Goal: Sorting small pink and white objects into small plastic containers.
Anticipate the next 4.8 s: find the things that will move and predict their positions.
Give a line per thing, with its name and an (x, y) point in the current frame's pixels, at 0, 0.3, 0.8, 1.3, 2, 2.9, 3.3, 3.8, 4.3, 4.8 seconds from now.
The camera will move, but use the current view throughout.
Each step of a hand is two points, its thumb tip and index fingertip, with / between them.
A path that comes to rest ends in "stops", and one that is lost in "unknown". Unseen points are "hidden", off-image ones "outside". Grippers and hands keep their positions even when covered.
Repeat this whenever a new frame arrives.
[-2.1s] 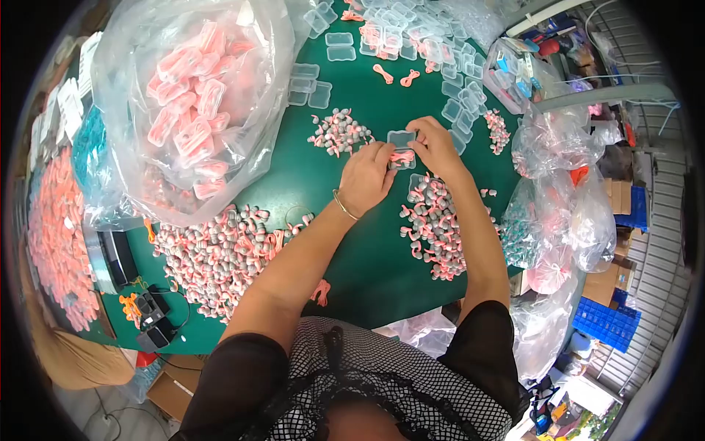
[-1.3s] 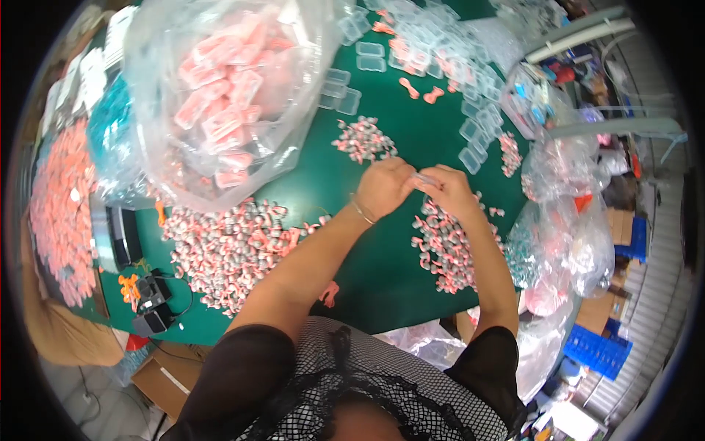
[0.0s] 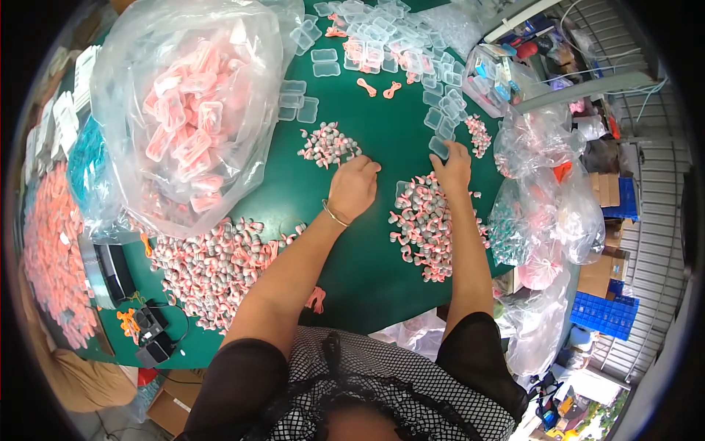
small clear plastic container: (442, 147) (438, 144) (393, 156) (381, 161) stops
bundled pink cord: (392, 89) (392, 89) (392, 89) (392, 89) (392, 89) (392, 89) (393, 94) (386, 162) (377, 168) (378, 170)
pink and grey earplug: hidden hidden hidden hidden (359, 177) (378, 172) (381, 173) (378, 174) hidden hidden
left hand: (374, 175)/(379, 170) (372, 175)/(378, 169) (362, 167)/(364, 157) (348, 168)/(348, 165) (352, 184)/(357, 177) (372, 180)/(374, 160) stops
right hand: (435, 151)/(443, 142) (426, 153)/(443, 138) (398, 165)/(401, 156) (408, 167)/(409, 159) (473, 152)/(475, 150) (396, 149)/(394, 142) (399, 92)/(397, 84) (389, 165)/(394, 161) (387, 170)/(386, 165) (390, 173)/(389, 166)

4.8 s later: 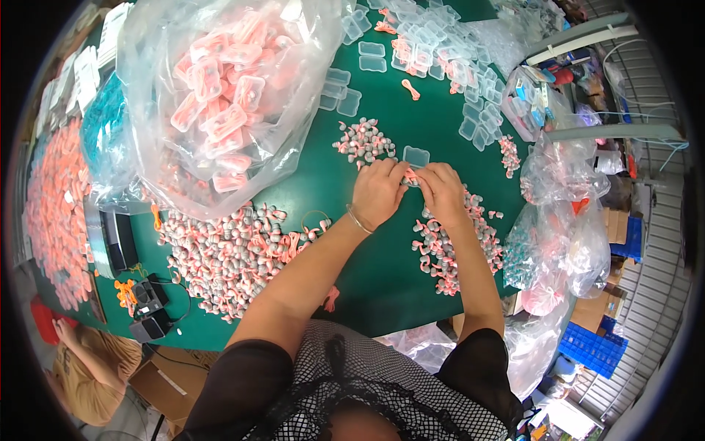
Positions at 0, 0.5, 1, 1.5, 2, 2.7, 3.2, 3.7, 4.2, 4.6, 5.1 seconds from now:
small clear plastic container: (414, 166) (417, 169) (418, 178) (378, 110) hidden hidden hidden hidden hidden hidden hidden
small clear plastic container: hidden hidden hidden (487, 146) (469, 132) (429, 160) stops
pink and grey earplug: hidden hidden hidden hidden hidden hidden hidden (404, 182) (403, 181) (405, 181) (420, 175)
pink and grey earplug: hidden hidden hidden hidden hidden hidden hidden hidden (484, 159) (473, 165) (427, 175)
left hand: (405, 188)/(409, 168) (405, 188)/(409, 157) (409, 182)/(407, 167) (378, 121)/(351, 108) (223, 50)/(211, 30) (390, 160)/(395, 154) (388, 166)/(391, 163) (399, 182)/(404, 175) (399, 181)/(402, 176) (401, 180)/(403, 176) (420, 175)/(418, 169)
right hand: (420, 180)/(420, 173) (426, 163)/(429, 151) (419, 184)/(422, 171) (437, 182)/(444, 159) (463, 144)/(478, 125) (433, 163)/(441, 145) (492, 155)/(493, 150) (499, 143)/(500, 139) (486, 161)/(488, 158) (471, 169)/(471, 162) (430, 175)/(434, 171)

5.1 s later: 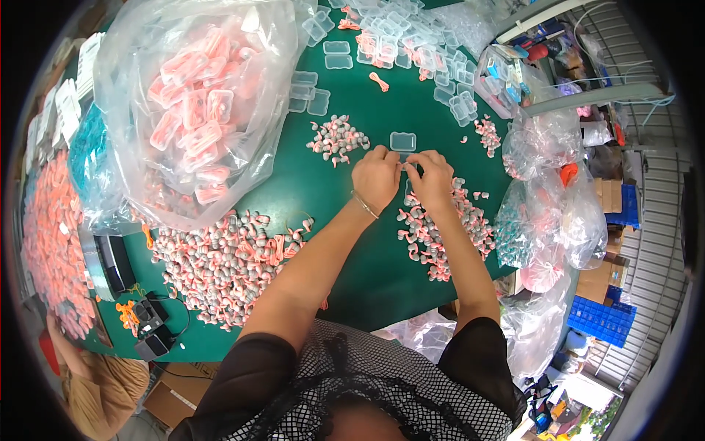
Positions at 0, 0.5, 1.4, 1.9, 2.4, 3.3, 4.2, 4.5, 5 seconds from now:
small clear plastic container: (403, 151) (402, 153) (403, 154) (406, 156) (404, 163) (389, 209) hidden hidden hidden
bundled pink cord: (379, 82) (379, 82) (401, 161) (402, 163) hidden hidden hidden hidden hidden
left hand: (398, 164)/(396, 160) (396, 176)/(392, 151) (396, 174)/(395, 153) (396, 175)/(394, 151) (397, 168)/(396, 156) (387, 212)/(379, 204) (202, 64)/(201, 52) (338, 197)/(343, 190) (333, 179)/(336, 175)
right hand: (410, 163)/(412, 159) (393, 107)/(395, 100) (411, 161)/(408, 156) (414, 153)/(413, 138) (406, 170)/(407, 156) (387, 217)/(384, 206) (342, 178)/(340, 167) (329, 175)/(329, 163) (332, 173)/(333, 165)

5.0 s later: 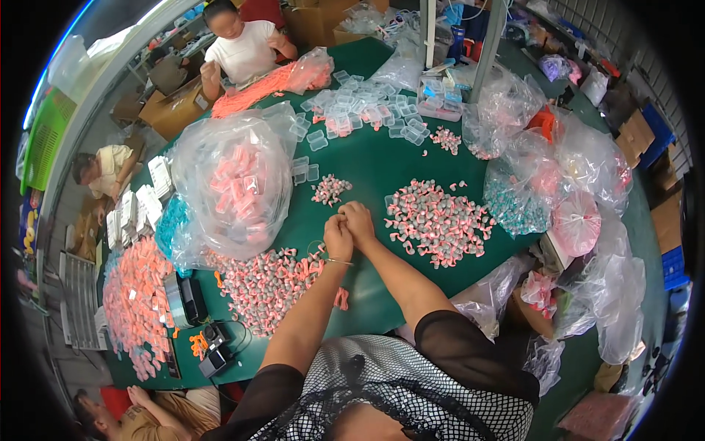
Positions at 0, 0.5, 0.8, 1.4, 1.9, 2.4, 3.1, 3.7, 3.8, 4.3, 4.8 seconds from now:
small clear plastic container: hidden (413, 134) (415, 136) (370, 182) stops
bundled pink cord: hidden hidden hidden (375, 126) (375, 126) (375, 126) (375, 126) (375, 126) (377, 125) (373, 159) (361, 182)
pink and grey earplug: hidden hidden hidden hidden hidden (343, 203) (374, 195) (373, 193) (374, 194) (374, 193) hidden
left hand: (341, 221)/(343, 218) (350, 229)/(351, 224) (358, 235)/(361, 228) (347, 216)/(342, 209) (332, 214)/(331, 213) (344, 214)/(344, 210) (374, 198)/(370, 195) (377, 203)/(367, 186) stops
right hand: (341, 219)/(340, 213) (350, 210)/(345, 210) (421, 138)/(420, 133) (380, 186)/(375, 181) (419, 164)/(416, 156) (440, 161)/(438, 157) (384, 197)/(382, 190) (385, 139)/(393, 134) (384, 135)/(395, 132) (390, 166)/(392, 165) (385, 189)/(382, 187)

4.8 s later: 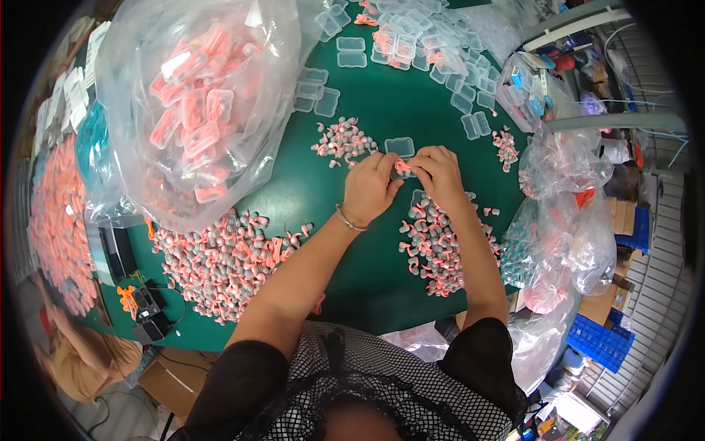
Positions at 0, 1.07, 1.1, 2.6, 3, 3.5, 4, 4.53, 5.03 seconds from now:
small clear plastic container: (476, 126) (476, 126) (476, 126) (473, 101) (445, 142) (426, 150) (419, 153) (419, 153) (413, 151)
pink and grey earplug: hidden hidden hidden hidden hidden hidden hidden (482, 137) (421, 163)
left hand: (399, 182)/(396, 158) (400, 181)/(397, 154) (400, 181)/(396, 153) (395, 172)/(399, 168) (393, 173)/(395, 169) (375, 155)/(377, 151) (377, 167)/(378, 162) (395, 167)/(399, 162) (411, 166)/(413, 159)
right hand: (414, 167)/(412, 164) (419, 152)/(415, 140) (419, 155)/(416, 143) (463, 106)/(467, 94) (449, 142)/(454, 129) (430, 153)/(431, 142) (494, 138)/(494, 133) (480, 139)/(480, 135) (423, 164)/(425, 159)

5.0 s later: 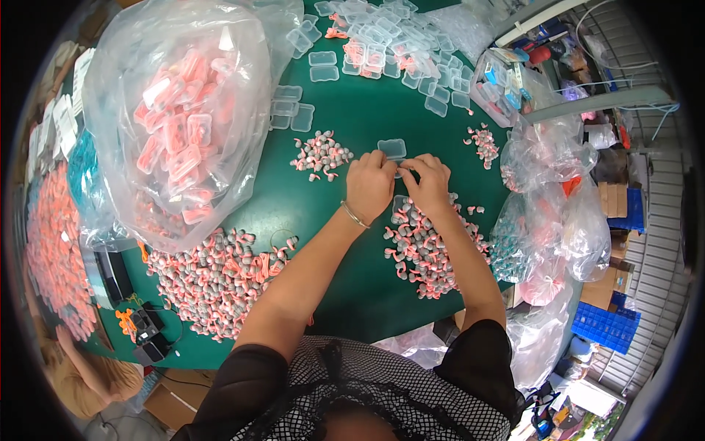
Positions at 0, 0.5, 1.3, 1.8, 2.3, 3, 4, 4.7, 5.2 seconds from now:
small clear plastic container: (392, 158) (394, 161) (394, 164) (392, 162) (389, 161) (392, 160) (399, 133) (213, 63) (213, 63)
bundled pink cord: (409, 64) (409, 64) (408, 69) (411, 131) (393, 168) (392, 168) hidden hidden hidden
left hand: (392, 173)/(393, 165) (388, 183)/(389, 162) (388, 186)/(390, 165) (387, 184)/(388, 164) (385, 183)/(384, 163) (385, 183)/(384, 162) (386, 170)/(382, 154) (384, 178)/(387, 167) (381, 180)/(386, 171)
right hand: (404, 169)/(405, 164) (409, 85)/(414, 63) (409, 72)/(407, 66) (412, 134)/(410, 125) (399, 169)/(394, 162) (398, 153)/(397, 141) (392, 145)/(388, 130) (393, 78)/(395, 65) (431, 113)/(433, 100)

